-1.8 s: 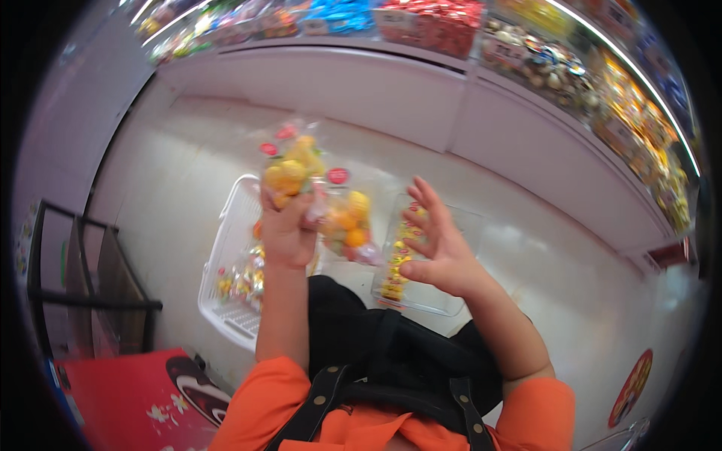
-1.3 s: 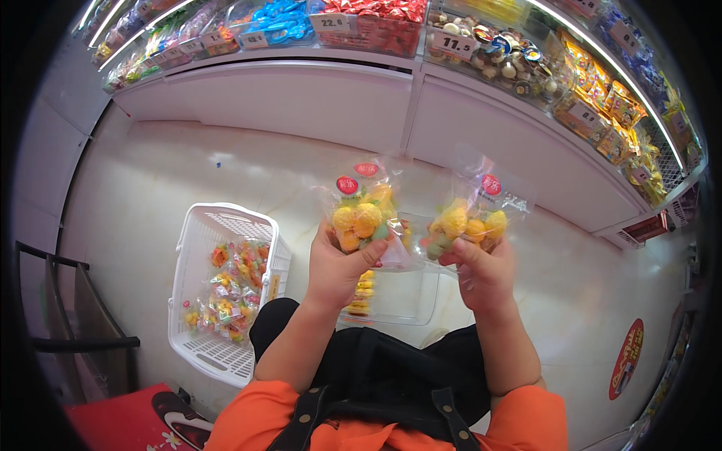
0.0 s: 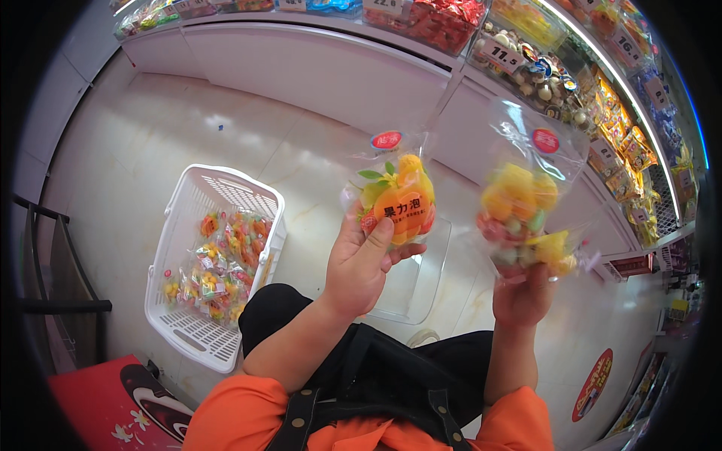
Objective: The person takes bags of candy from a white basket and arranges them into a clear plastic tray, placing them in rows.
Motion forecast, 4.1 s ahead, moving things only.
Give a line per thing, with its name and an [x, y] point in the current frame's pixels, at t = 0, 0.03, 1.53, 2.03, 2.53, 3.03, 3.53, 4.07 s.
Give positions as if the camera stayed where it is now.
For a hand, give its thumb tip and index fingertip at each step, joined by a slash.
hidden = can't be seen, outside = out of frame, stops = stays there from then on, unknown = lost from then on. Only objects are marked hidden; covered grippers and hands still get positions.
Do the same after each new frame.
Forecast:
bunch of candy bags: [395, 196] [395, 196] [402, 227] [396, 232] [358, 223] [312, 247] [293, 253] [324, 238]
clear bag of candy: [525, 209] [521, 209] [525, 251] [516, 248] [511, 244] [497, 243] [488, 239] [497, 241]
left hand: [388, 221]/[385, 184] [390, 222]/[384, 184] [370, 223]/[398, 210] [374, 230]/[397, 213] [322, 227]/[377, 196] [342, 225]/[354, 220] [327, 225]/[332, 221] [316, 237]/[358, 198]
right hand: [538, 273]/[533, 233] [528, 272]/[531, 236] [534, 267]/[508, 247] [507, 277]/[495, 238] [517, 258]/[498, 231] [526, 240]/[482, 222] [517, 237]/[486, 220] [517, 241]/[492, 221]

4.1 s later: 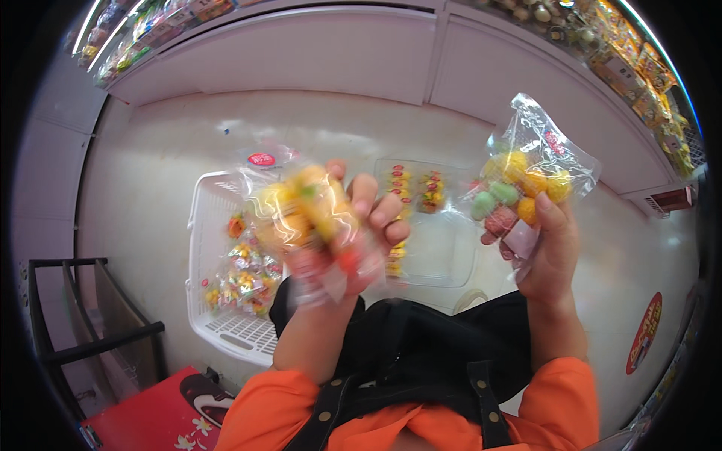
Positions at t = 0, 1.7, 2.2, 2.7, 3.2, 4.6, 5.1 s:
bunch of candy bags: [309, 223] hidden [350, 180] [413, 198] [456, 204] [433, 213] [436, 210]
clear bag of candy: [523, 189] hidden [366, 179] [414, 225] [460, 216] [433, 223] [436, 220]
left hand: [299, 224]/[338, 170] [288, 171]/[286, 154] [347, 204]/[344, 160] [406, 236]/[386, 163] [327, 178]/[293, 148] [346, 215]/[320, 164] [346, 216]/[318, 169]
right hand: [547, 186]/[515, 165] [348, 202]/[354, 158] [384, 222]/[416, 148] [403, 244]/[437, 163] [451, 227]/[460, 197] [421, 234]/[455, 210] [419, 232]/[445, 206]

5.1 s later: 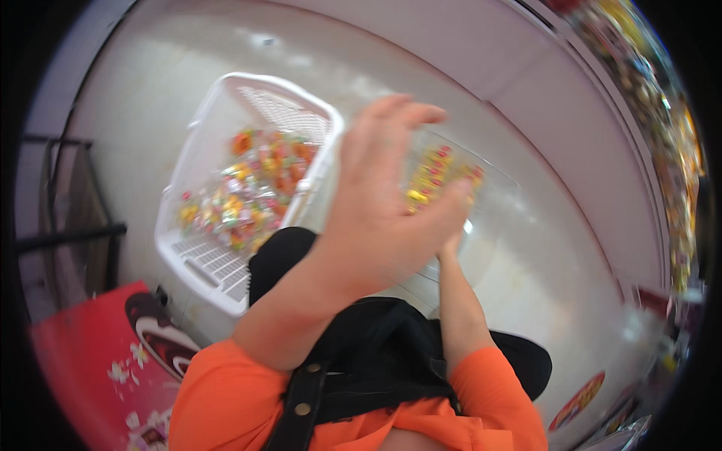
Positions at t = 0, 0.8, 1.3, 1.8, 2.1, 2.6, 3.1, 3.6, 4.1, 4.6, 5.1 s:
bunch of candy bags: hidden [274, 159] [275, 162] [239, 161] [484, 117] [529, 205] [520, 216] [512, 214] [515, 214] [533, 262] [517, 256]
left hand: [439, 188]/[433, 116] [312, 166]/[280, 140] [294, 174]/[270, 158] [242, 191]/[212, 172] [441, 196]/[388, 91] [503, 216]/[476, 131] [516, 236]/[525, 179] [513, 232]/[501, 154] [521, 241]/[524, 173] [521, 258]/[523, 198] [494, 286]/[527, 213]
right hand: [430, 220]/[464, 206] [456, 254]/[464, 229] [469, 245]/[470, 197] [449, 285]/[468, 220] [521, 296]/[543, 159] [560, 270]/[579, 202] [545, 278]/[568, 195] [528, 275]/[558, 193] [565, 261]/[580, 202] [604, 263]/[581, 228] [505, 326]/[615, 215]

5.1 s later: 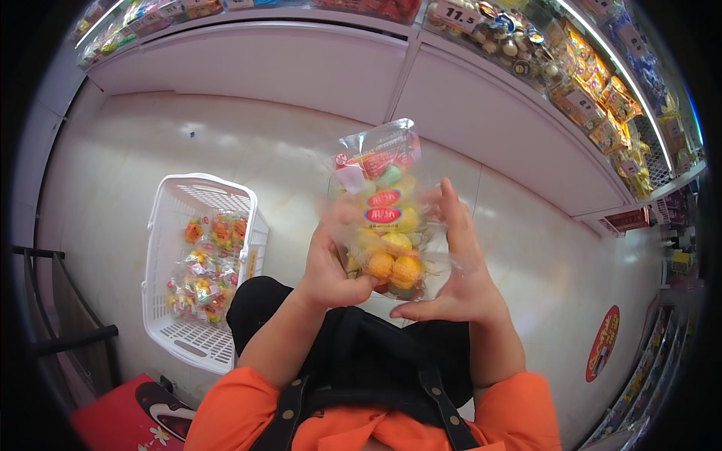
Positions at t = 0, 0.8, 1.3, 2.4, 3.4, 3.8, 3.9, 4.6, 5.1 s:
bunch of candy bags: [386, 248] [457, 211] [362, 224] [384, 260] [420, 219] [375, 230] [375, 236] [369, 245] [387, 253]
clear bag of candy: [376, 169] [303, 166] [320, 202] [355, 214] [372, 193] [346, 181] [348, 178] [343, 177] [254, 179]
left hand: [378, 277]/[379, 214] [343, 221]/[332, 186] [288, 234]/[365, 186] [328, 228]/[394, 207] [351, 222]/[384, 214] [300, 223]/[360, 216] [304, 221]/[360, 219] [303, 198]/[343, 191] [223, 200]/[241, 179]
right hand: [398, 305]/[453, 177] [415, 246]/[477, 192] [415, 263]/[416, 211] [401, 273]/[425, 210] [449, 213]/[433, 195] [395, 258]/[424, 201] [385, 277]/[426, 203] [379, 268]/[424, 214] [389, 269]/[402, 245]

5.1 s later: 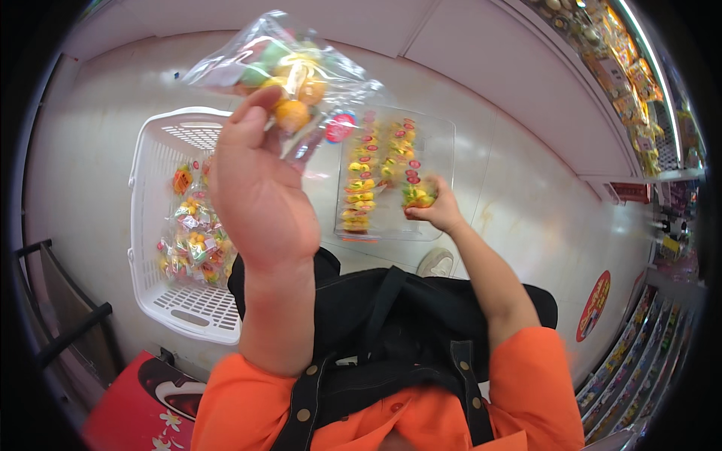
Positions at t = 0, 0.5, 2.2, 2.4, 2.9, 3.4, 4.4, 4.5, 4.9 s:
bunch of candy bags: [419, 192] [402, 197] [391, 200] stops
clear bag of candy: [287, 86] [280, 100] [403, 109] [424, 154] [426, 129] [421, 201] [393, 212] [391, 213] [386, 218]
left hand: [237, 116]/[263, 88] [222, 146]/[257, 105] [391, 166]/[340, 158] [390, 151]/[363, 145] [361, 149]/[337, 111] [388, 161]/[365, 128] [303, 150]/[247, 102] [224, 161]/[178, 128] [192, 254]/[184, 254]
right hand: [408, 210]/[421, 184] [392, 213]/[420, 182] [413, 182]/[414, 168] [437, 127]/[451, 85] [413, 164]/[403, 151] [417, 203]/[414, 189] [389, 221]/[409, 209] [387, 220]/[408, 210] [394, 230]/[407, 222]

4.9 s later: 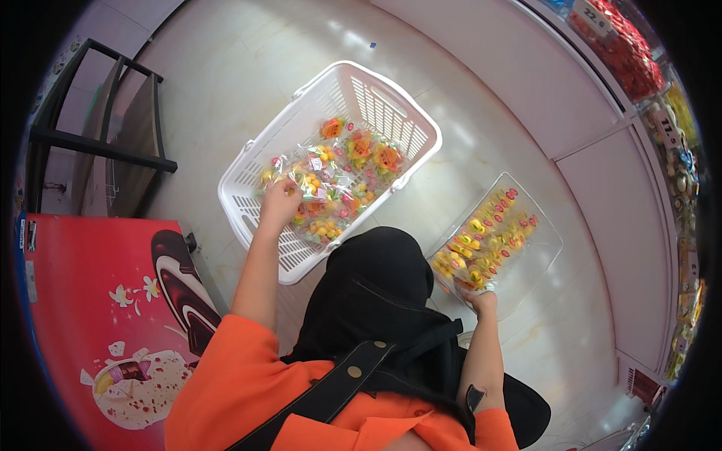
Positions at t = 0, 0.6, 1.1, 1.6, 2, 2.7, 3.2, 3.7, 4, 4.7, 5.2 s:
clear bag of candy: [476, 278] [490, 255] [490, 255] [490, 255] hidden hidden hidden hidden hidden hidden [510, 262]
pair of candy bags: [296, 180] [321, 177] [323, 169] [511, 159] [598, 264] [564, 303] [559, 315] [569, 275] [579, 268] [571, 241] [532, 153]
clear plastic tray: [496, 246] [496, 246] [508, 222] [568, 235] stops
left hand: [303, 187]/[294, 181] [322, 162]/[311, 170] [314, 164]/[310, 162] [481, 155]/[488, 141] [570, 291]/[578, 258] [560, 314]/[563, 268] [557, 292]/[568, 310] [553, 214]/[572, 245] [570, 269]/[569, 230] [561, 236]/[563, 190] [518, 149]/[510, 124]
right hand: [463, 294]/[475, 296] [456, 309]/[467, 308] [465, 269]/[472, 275] [570, 182]/[565, 169] [621, 272]/[624, 268] [573, 320]/[599, 294] [569, 325]/[630, 259] [586, 304]/[601, 282] [592, 296]/[604, 265] [613, 268]/[607, 244] [514, 264]/[511, 254]

